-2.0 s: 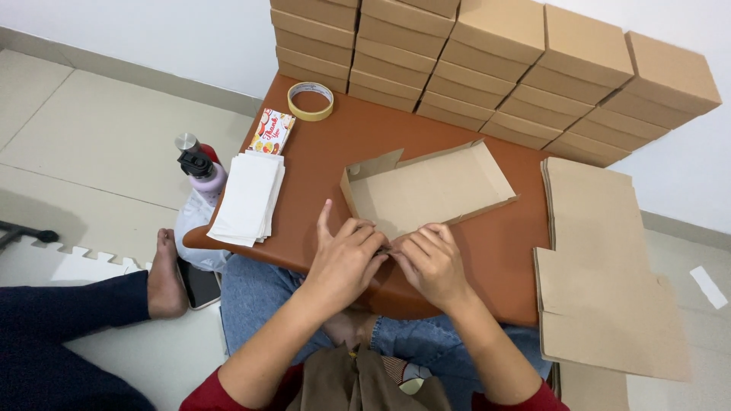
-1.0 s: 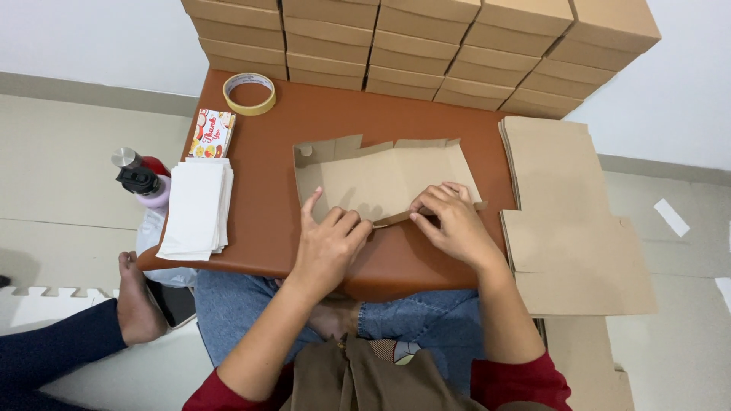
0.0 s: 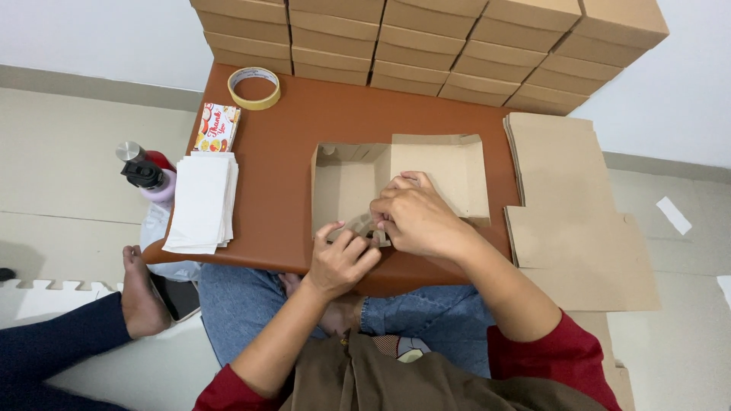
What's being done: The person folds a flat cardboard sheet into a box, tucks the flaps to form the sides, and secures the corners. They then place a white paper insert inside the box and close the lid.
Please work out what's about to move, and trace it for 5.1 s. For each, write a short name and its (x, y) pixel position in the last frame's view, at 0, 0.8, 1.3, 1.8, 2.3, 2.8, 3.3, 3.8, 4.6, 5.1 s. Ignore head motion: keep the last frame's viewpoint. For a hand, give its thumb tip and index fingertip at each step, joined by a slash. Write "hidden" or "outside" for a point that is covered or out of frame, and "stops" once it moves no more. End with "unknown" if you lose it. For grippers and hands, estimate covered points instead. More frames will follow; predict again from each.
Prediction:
brown cardboard box with hinged lid: (396, 186) (395, 188) (395, 189) (395, 188) (393, 184) (401, 186) (382, 167) (381, 160) (380, 175) (386, 179)
left hand: (376, 239)/(371, 251) (379, 242)/(376, 250) (381, 245)/(375, 253) (381, 241)/(374, 245) (380, 234)/(369, 242) (372, 242)/(370, 233) (373, 225)/(368, 212) (334, 236)/(340, 230) (374, 224)/(370, 219) (393, 228)/(388, 227)
right hand: (380, 226)/(384, 227) (381, 234)/(383, 234) (376, 230)/(378, 229) (378, 225)/(382, 226) (381, 221)/(380, 227) (385, 215)/(377, 222) (387, 238)/(383, 215) (441, 177)/(409, 170) (397, 244)/(395, 243) (389, 245)/(389, 249)

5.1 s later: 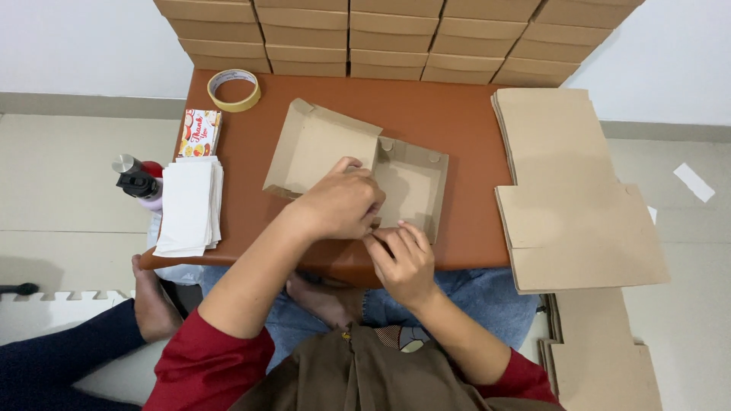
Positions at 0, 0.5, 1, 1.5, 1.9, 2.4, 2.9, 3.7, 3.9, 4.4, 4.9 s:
brown cardboard box with hinged lid: (360, 169) (356, 176) (351, 176) (349, 174) (355, 170) (348, 180) (348, 181) (360, 183) (360, 180) (363, 180) (365, 177)
left hand: (372, 217)/(368, 217) (369, 216)/(364, 218) (367, 221)/(362, 220) (359, 223)/(364, 213) (349, 226)/(355, 207) (282, 229)/(288, 222) (294, 219)/(297, 217) (306, 215)/(308, 219) (312, 216)/(309, 219) (308, 208)/(306, 216) (320, 218)/(318, 214)
right hand: (367, 235)/(367, 239) (370, 237)/(372, 247) (375, 223)/(380, 231) (374, 224)/(373, 225) (381, 220)/(380, 223) (380, 234)/(379, 213) (322, 231)/(318, 239) (319, 231)/(319, 244) (320, 228)/(318, 242) (319, 224)/(319, 234) (324, 222)/(323, 232)

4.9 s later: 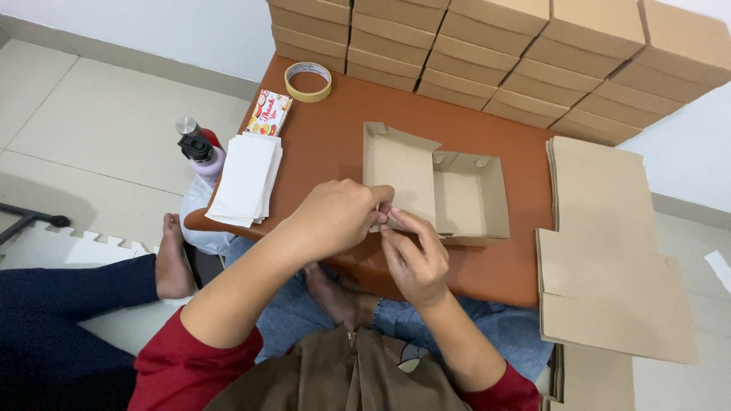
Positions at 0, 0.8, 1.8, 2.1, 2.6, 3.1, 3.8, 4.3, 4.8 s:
brown cardboard box with hinged lid: (434, 188) (428, 184) (426, 209) (428, 205) (451, 188) (448, 188) (447, 187) (448, 185) (437, 195)
left hand: (380, 217)/(377, 214) (372, 235)/(377, 219) (373, 232)/(393, 220) (357, 248)/(388, 244) (437, 243)/(434, 231) (443, 243)/(438, 249) (446, 243)/(440, 252) (445, 241)/(436, 248) (456, 260)/(456, 254)
right hand: (386, 222)/(384, 232) (387, 220)/(379, 204) (421, 267)/(421, 274) (496, 232)/(488, 246) (462, 260)/(468, 236) (464, 246)/(456, 239) (463, 248)/(455, 242) (459, 251)/(451, 249) (469, 239)/(469, 245)

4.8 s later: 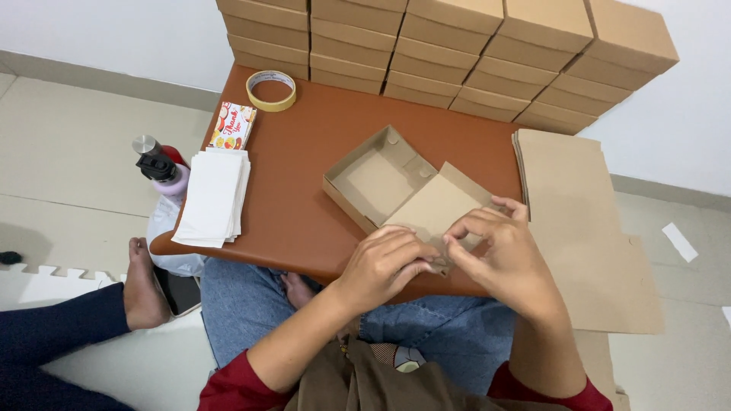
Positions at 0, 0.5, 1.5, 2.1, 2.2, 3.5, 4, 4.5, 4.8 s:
brown cardboard box with hinged lid: (411, 200) (406, 189) (392, 174) (413, 174) stops
white paper insert: (209, 198) (209, 198) (209, 198) (209, 198) (209, 198) (205, 198) (202, 205) (216, 219) (211, 208)
left hand: (435, 263)/(435, 257) (443, 262)/(438, 250) (415, 229)/(412, 216) (389, 243)/(391, 236) (384, 243)/(385, 233) (186, 245)/(181, 223) (195, 214)/(195, 190) (190, 186)/(205, 170) (185, 183)/(206, 169)
right hand: (446, 241)/(446, 247) (438, 243)/(444, 253) (466, 216)/(459, 219) (444, 205)/(435, 182) (416, 255)/(411, 226) (204, 234)/(199, 233) (223, 200)/(211, 197) (233, 256)/(225, 237) (243, 248)/(255, 222)

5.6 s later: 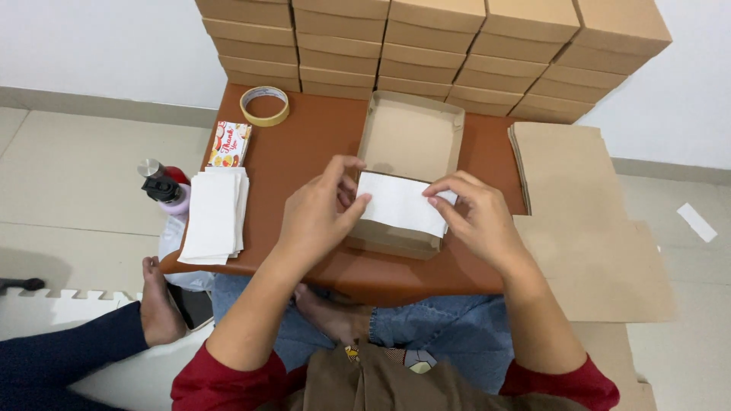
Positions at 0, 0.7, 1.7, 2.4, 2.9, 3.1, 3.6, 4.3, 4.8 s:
brown cardboard box with hinged lid: (405, 174) (405, 174) (407, 176) (408, 177) (407, 185) (407, 189) (405, 211) (400, 215) (402, 208)
white paper insert: (402, 204) (398, 213) (389, 211) (395, 214) (395, 214) (395, 214) hidden hidden hidden
left hand: (364, 203)/(361, 167) (376, 190)/(379, 187) (362, 172)/(354, 156) (364, 153)/(361, 148) (354, 163)/(355, 154) (353, 167)/(358, 159) (350, 196)/(368, 173) (352, 250)/(365, 230) (365, 238)/(367, 224)
right hand: (431, 203)/(424, 196) (420, 205)/(416, 207) (402, 234)/(389, 213) (452, 168)/(459, 157) (457, 176)/(450, 173) (456, 184)/(449, 179) (454, 218)/(447, 181) (442, 256)/(436, 234) (435, 251)/(438, 232)

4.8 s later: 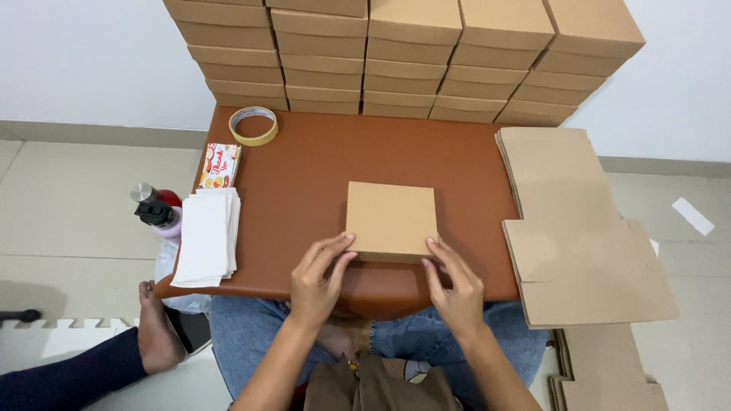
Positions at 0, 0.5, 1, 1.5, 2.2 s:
brown cardboard box with hinged lid: (392, 220) (447, 30) outside outside outside
left hand: (355, 253)/(356, 238) (396, 56)/(397, 36) outside outside (380, 186)/(373, 161)
right hand: (427, 261)/(428, 242) (487, 83)/(495, 53) (457, 37)/outside (456, 32)/outside (385, 192)/(393, 167)

